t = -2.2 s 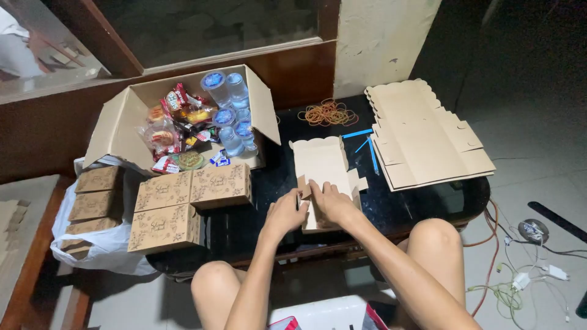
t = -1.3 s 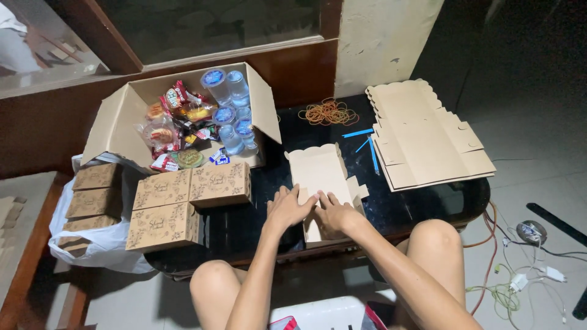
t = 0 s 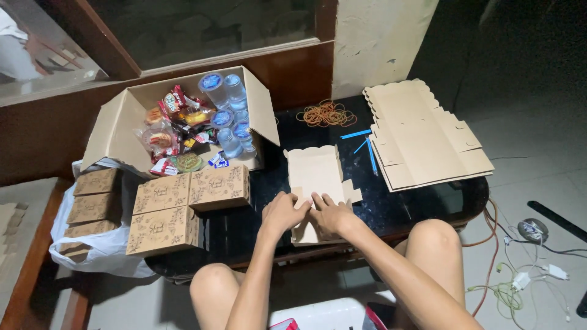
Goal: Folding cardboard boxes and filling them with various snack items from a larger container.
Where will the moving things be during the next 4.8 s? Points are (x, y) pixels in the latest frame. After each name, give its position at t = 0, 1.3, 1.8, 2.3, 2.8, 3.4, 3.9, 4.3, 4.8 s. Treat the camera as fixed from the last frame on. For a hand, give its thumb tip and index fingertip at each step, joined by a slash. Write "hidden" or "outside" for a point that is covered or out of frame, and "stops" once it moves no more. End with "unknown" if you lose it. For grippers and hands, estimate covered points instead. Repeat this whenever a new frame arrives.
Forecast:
brown foldable cardboard snack box: (317, 194) (307, 194) stops
left hand: (310, 202)/(297, 201) (320, 224)/(302, 203) (320, 225)/(311, 203) (321, 222)/(315, 203) (321, 223)/(315, 203) (322, 222)/(315, 202) (324, 228)/(315, 203) stops
right hand: (326, 232)/(308, 208) (333, 203)/(346, 191) (320, 201)/(328, 197) (333, 195)/(327, 193) (338, 208)/(328, 187) (345, 203)/(331, 200) (338, 201)/(327, 182) (342, 208)/(334, 202) (336, 200)/(327, 184)

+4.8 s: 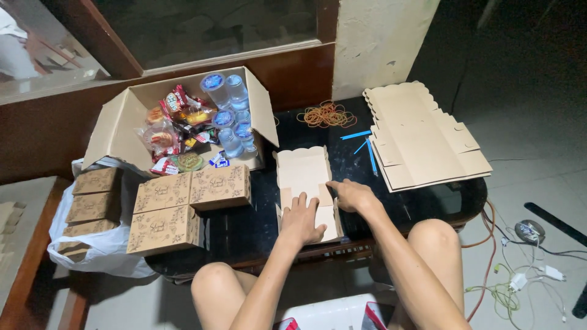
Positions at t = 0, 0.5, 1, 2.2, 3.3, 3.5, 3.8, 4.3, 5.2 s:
brown foldable cardboard snack box: (306, 193) (306, 192) (307, 193) (305, 203) (304, 205) (304, 206) (304, 206) (306, 205) (307, 201)
left hand: (326, 227)/(317, 203) (327, 226)/(316, 203) (327, 226)/(317, 202) (324, 237)/(317, 207) (324, 234)/(316, 211) (324, 234)/(317, 211) (324, 236)/(316, 211) (324, 219)/(318, 200) (293, 206)/(288, 196)
right hand: (337, 200)/(328, 184) (337, 199)/(323, 183) (335, 200)/(320, 193) (341, 193)/(328, 181) (339, 179)/(326, 162) (340, 187)/(326, 173) (340, 195)/(325, 189) (329, 205)/(331, 206) (325, 208)/(328, 204)

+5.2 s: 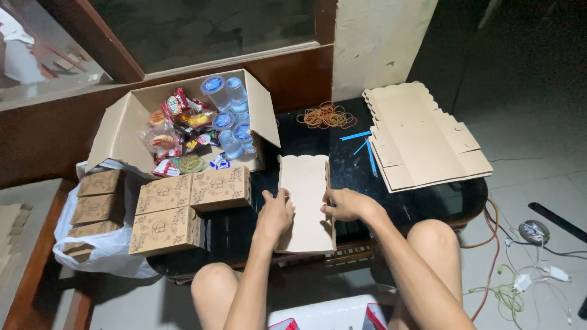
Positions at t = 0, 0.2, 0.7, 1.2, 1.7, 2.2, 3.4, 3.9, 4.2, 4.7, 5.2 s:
brown foldable cardboard snack box: (305, 203) (307, 200) (307, 198) (306, 198) (306, 195) (307, 190) (306, 187) (305, 187) (307, 188) (304, 186) (313, 185)
left hand: (292, 207)/(286, 198) (287, 204)/(288, 199) (290, 203)/(285, 203) (293, 201)/(286, 197) (290, 194)/(268, 175) (290, 192)/(275, 179) (291, 194)/(278, 175) (283, 197)/(277, 179) (280, 202)/(277, 177) (279, 199)/(272, 170) (293, 192)/(277, 167)
right hand: (323, 209)/(326, 205) (322, 203)/(325, 199) (320, 198)/(326, 198) (320, 191)/(329, 190) (323, 186)/(333, 174) (322, 186)/(331, 181) (328, 185)/(334, 189) (334, 187)/(335, 190) (334, 186)/(339, 191) (331, 185)/(337, 193) (341, 190)/(344, 189)

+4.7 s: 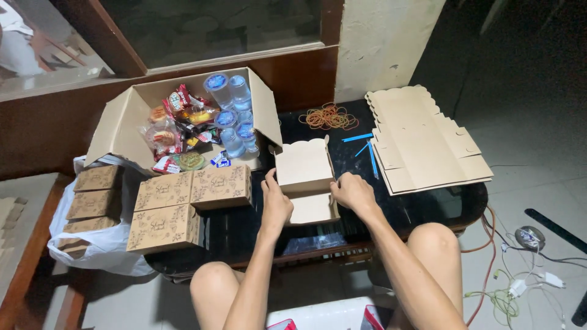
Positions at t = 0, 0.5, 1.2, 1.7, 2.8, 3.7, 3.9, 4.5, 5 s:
brown foldable cardboard snack box: (306, 187) (315, 186) (296, 195) (288, 192) stops
left hand: (281, 200)/(274, 170) (296, 193)/(280, 167) (319, 203)/(323, 197) (316, 194)/(316, 192) (311, 197)/(314, 196) (304, 194)/(309, 195) stops
right hand: (333, 186)/(339, 195) (343, 191)/(346, 190) (323, 198)/(327, 202) (314, 200)/(315, 199) (317, 196)/(317, 199) (315, 197)/(314, 206) (310, 197)/(312, 204) (312, 199)/(315, 205) (313, 201)/(314, 206)

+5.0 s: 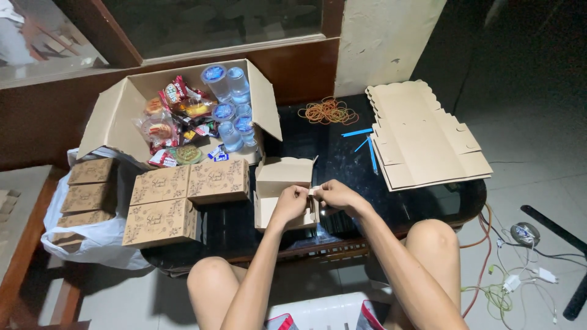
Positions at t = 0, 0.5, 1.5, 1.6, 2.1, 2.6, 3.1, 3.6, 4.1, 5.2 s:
brown foldable cardboard snack box: (285, 190) (286, 189) (286, 188) (287, 188) (290, 188) (293, 187) (322, 182) (325, 183) (328, 180) (330, 178)
left hand: (306, 191)/(309, 194) (306, 191)/(308, 192) (312, 194)/(313, 194) (312, 194)/(314, 195) (315, 195)/(315, 196) (312, 197)/(312, 192) (297, 184)/(294, 183) (309, 205)/(298, 192) (311, 203)/(301, 189) (299, 195)/(299, 198)
right hand: (312, 195)/(313, 201) (320, 192)/(324, 198) (319, 191)/(321, 197) (320, 191)/(322, 196) (316, 189)/(320, 195) (320, 194)/(326, 195) (350, 181)/(354, 174) (353, 176)/(354, 171) (303, 187)/(302, 193) (308, 189)/(307, 192)

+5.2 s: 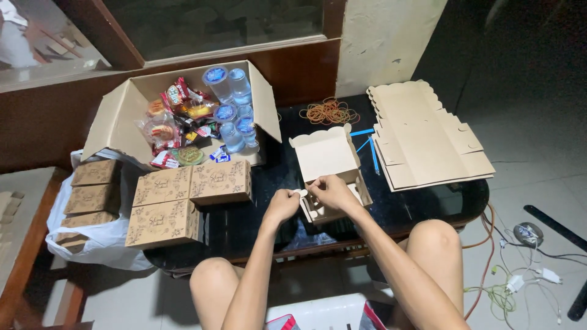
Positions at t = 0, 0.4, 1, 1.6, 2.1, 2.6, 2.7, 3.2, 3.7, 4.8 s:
brown foldable cardboard snack box: (331, 179) (332, 180) (332, 181) (331, 182) (329, 181) (329, 181) (329, 180) (330, 181) (320, 182) (318, 185)
left hand: (300, 196)/(300, 199) (301, 194)/(301, 204) (303, 193)/(304, 204) (299, 194)/(302, 200) (305, 191)/(305, 196) (308, 190)/(303, 193) (308, 189)/(304, 192) (304, 190)/(300, 188) (297, 191)/(286, 167) (284, 169)/(282, 159)
right hand: (309, 190)/(308, 192) (307, 190)/(307, 193) (310, 192)/(306, 194) (307, 191)/(304, 196) (308, 192)/(306, 195) (307, 195)/(306, 198) (307, 195)/(307, 197) (304, 203)/(303, 201) (336, 167)/(340, 162) (343, 160)/(345, 157)

